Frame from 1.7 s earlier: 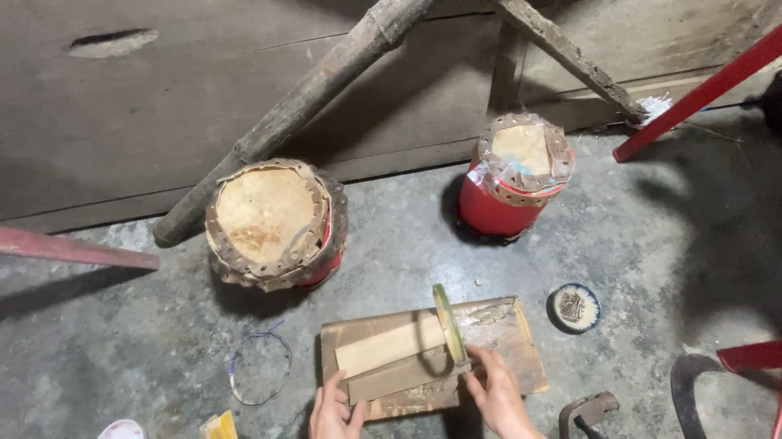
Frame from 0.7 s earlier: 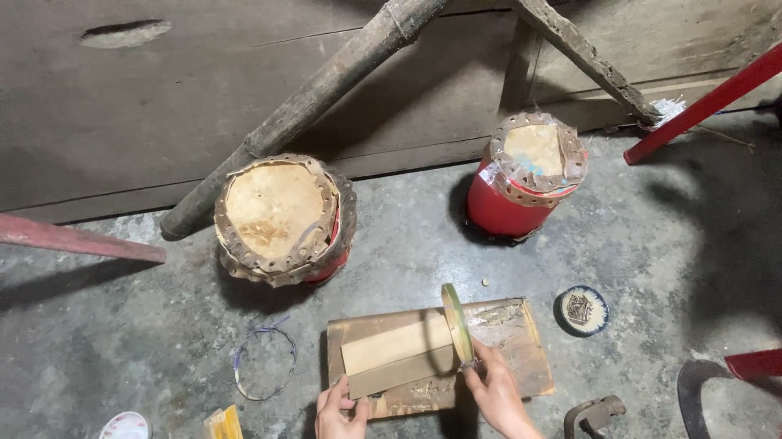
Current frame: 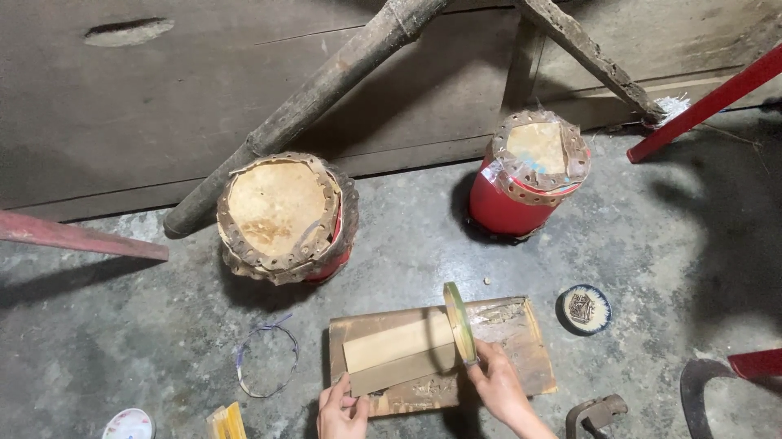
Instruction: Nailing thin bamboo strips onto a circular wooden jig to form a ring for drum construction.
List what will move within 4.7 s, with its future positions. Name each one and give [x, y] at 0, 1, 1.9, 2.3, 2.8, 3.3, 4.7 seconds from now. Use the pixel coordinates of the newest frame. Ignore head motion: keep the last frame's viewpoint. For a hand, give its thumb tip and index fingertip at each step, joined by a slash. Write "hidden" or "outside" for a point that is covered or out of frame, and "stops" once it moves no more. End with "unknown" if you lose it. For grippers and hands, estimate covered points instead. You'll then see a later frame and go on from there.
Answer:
green bamboo ring: [461, 324] [464, 333] [474, 357] stops
left hand: [364, 401]/[346, 379] [363, 402]/[347, 379] [356, 402]/[348, 379] [351, 400]/[348, 378] [350, 392]/[348, 381] [416, 384]/[420, 361] [449, 391]/[461, 360]
right hand: [475, 368]/[467, 340] [465, 356]/[463, 344] [463, 353]/[466, 344] [464, 353]/[466, 343] [463, 352]/[466, 343] [462, 351]/[467, 345] [469, 353]/[469, 345]

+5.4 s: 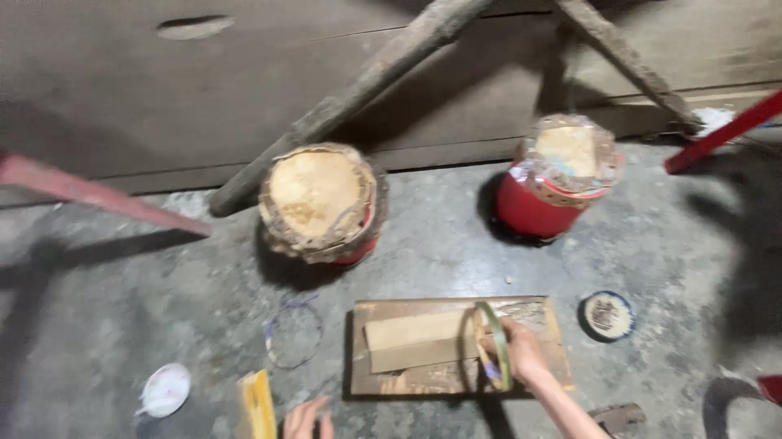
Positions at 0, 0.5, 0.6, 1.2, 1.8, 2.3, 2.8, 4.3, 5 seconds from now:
yellow wooden strip: [259, 406] [271, 416] [270, 419] [264, 420] [261, 404] hidden hidden hidden hidden
left hand: [327, 418]/[326, 398] outside outside outside [323, 415]/[296, 389] [472, 367]/[478, 354] [476, 362]/[480, 345] [477, 365]/[470, 347] [477, 364]/[472, 348]
right hand: [483, 340]/[485, 333] [487, 340]/[490, 329] [487, 340]/[489, 329] [489, 341]/[492, 331] [485, 340]/[485, 330] [486, 346]/[488, 338] [494, 343]/[489, 336] [605, 313]/[617, 303] [623, 310]/[625, 305]

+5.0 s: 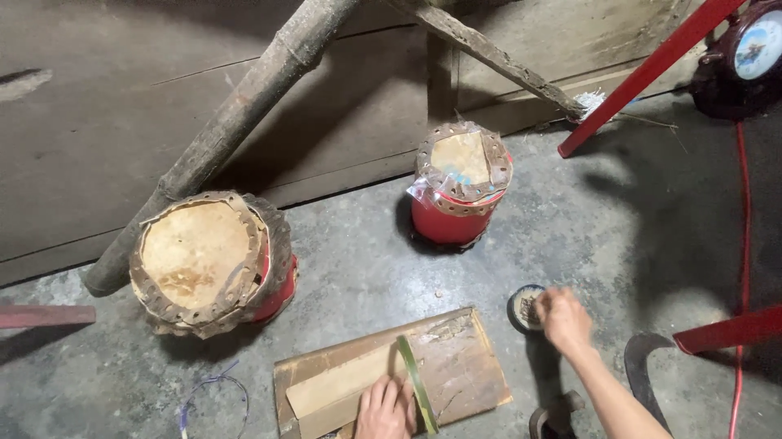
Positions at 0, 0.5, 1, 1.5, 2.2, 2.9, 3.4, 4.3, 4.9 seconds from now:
left hand: [412, 403]/[404, 386] [414, 402]/[406, 386] [414, 405]/[408, 383] [414, 407]/[409, 384] [409, 416]/[408, 380] [410, 418]/[407, 389] [409, 422]/[408, 387] [409, 389]/[407, 385] [411, 389]/[408, 378]
right hand: [543, 309]/[544, 304] [531, 317]/[534, 307] [530, 313]/[534, 312] [527, 311]/[536, 315] [488, 349]/[477, 345] [421, 380]/[420, 375] [420, 379]/[422, 375] [422, 389]/[419, 376] [421, 389]/[414, 375]

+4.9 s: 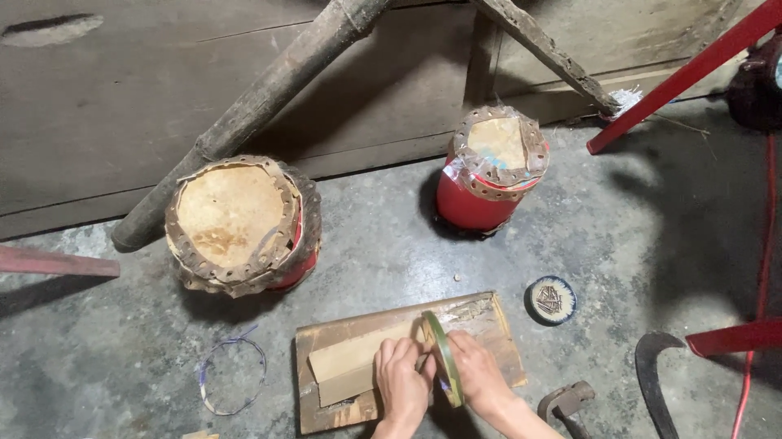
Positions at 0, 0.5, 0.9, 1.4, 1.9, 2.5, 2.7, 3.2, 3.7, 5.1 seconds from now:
left hand: [431, 361]/[428, 350] [433, 358]/[427, 354] [434, 360]/[429, 350] [434, 361]/[428, 353] [434, 361]/[429, 354] [436, 359]/[429, 351] [437, 358]/[430, 351] [436, 359]/[428, 354] [434, 368]/[436, 353] [425, 381]/[437, 353]
right hand: [441, 361]/[435, 348] [517, 321]/[518, 314] [571, 299]/[573, 296] [552, 302]/[553, 303] [551, 304]/[552, 309] [549, 299]/[542, 290] [536, 306]/[526, 298] [464, 347]/[459, 337] [453, 351]/[446, 344] [452, 363]/[449, 357]

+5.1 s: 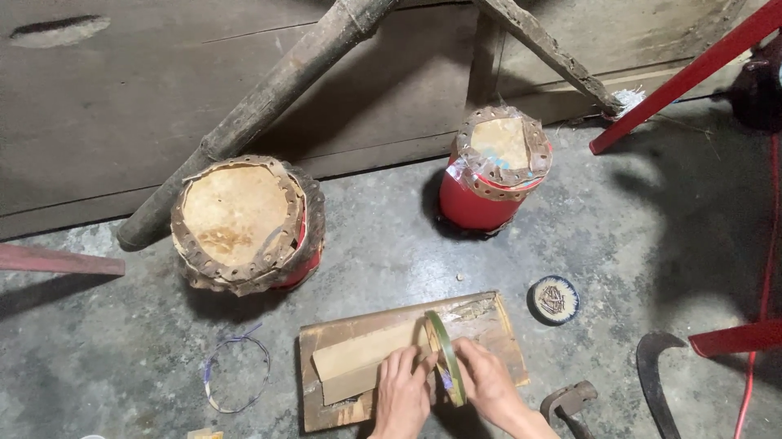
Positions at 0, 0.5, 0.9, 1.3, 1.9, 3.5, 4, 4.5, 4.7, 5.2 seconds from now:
claw hammer: [567, 400] [567, 400] [567, 400] [567, 400] [567, 400] hidden hidden [574, 385] [517, 357] [468, 355]
left hand: [423, 384]/[435, 356] [424, 382]/[433, 356] [424, 383]/[434, 357] [425, 380]/[434, 356] [431, 371]/[431, 358] [434, 353]/[426, 352] [430, 356]/[425, 352] stops
right hand: [450, 366]/[447, 361] [439, 351]/[443, 353] [439, 350]/[441, 350] [443, 351]/[444, 350] [444, 351]/[435, 349] [544, 360]/[536, 350] unknown

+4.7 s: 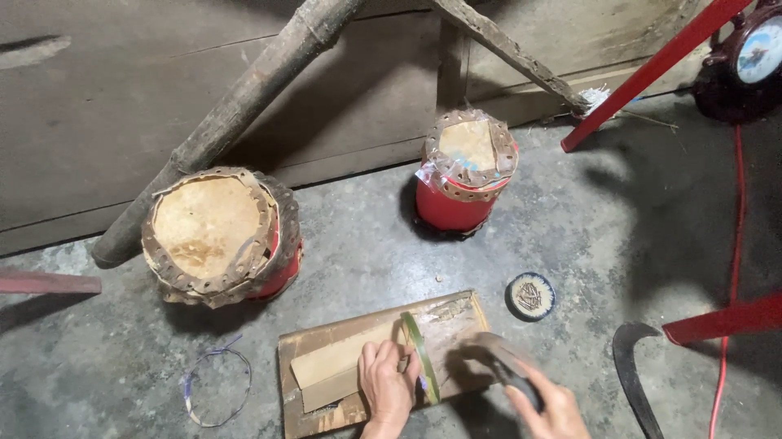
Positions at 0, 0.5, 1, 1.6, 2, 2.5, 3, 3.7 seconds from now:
claw hammer: [495, 355] [446, 355] [441, 357] [441, 367] [443, 364] [472, 359] [449, 362] [441, 364]
right hand: [511, 395]/[513, 362] [461, 388]/[458, 369] [464, 393]/[464, 361] [462, 397]/[463, 365] [470, 402]/[468, 368] [486, 407]/[500, 379] [461, 401]/[465, 374] [462, 403]/[466, 369]

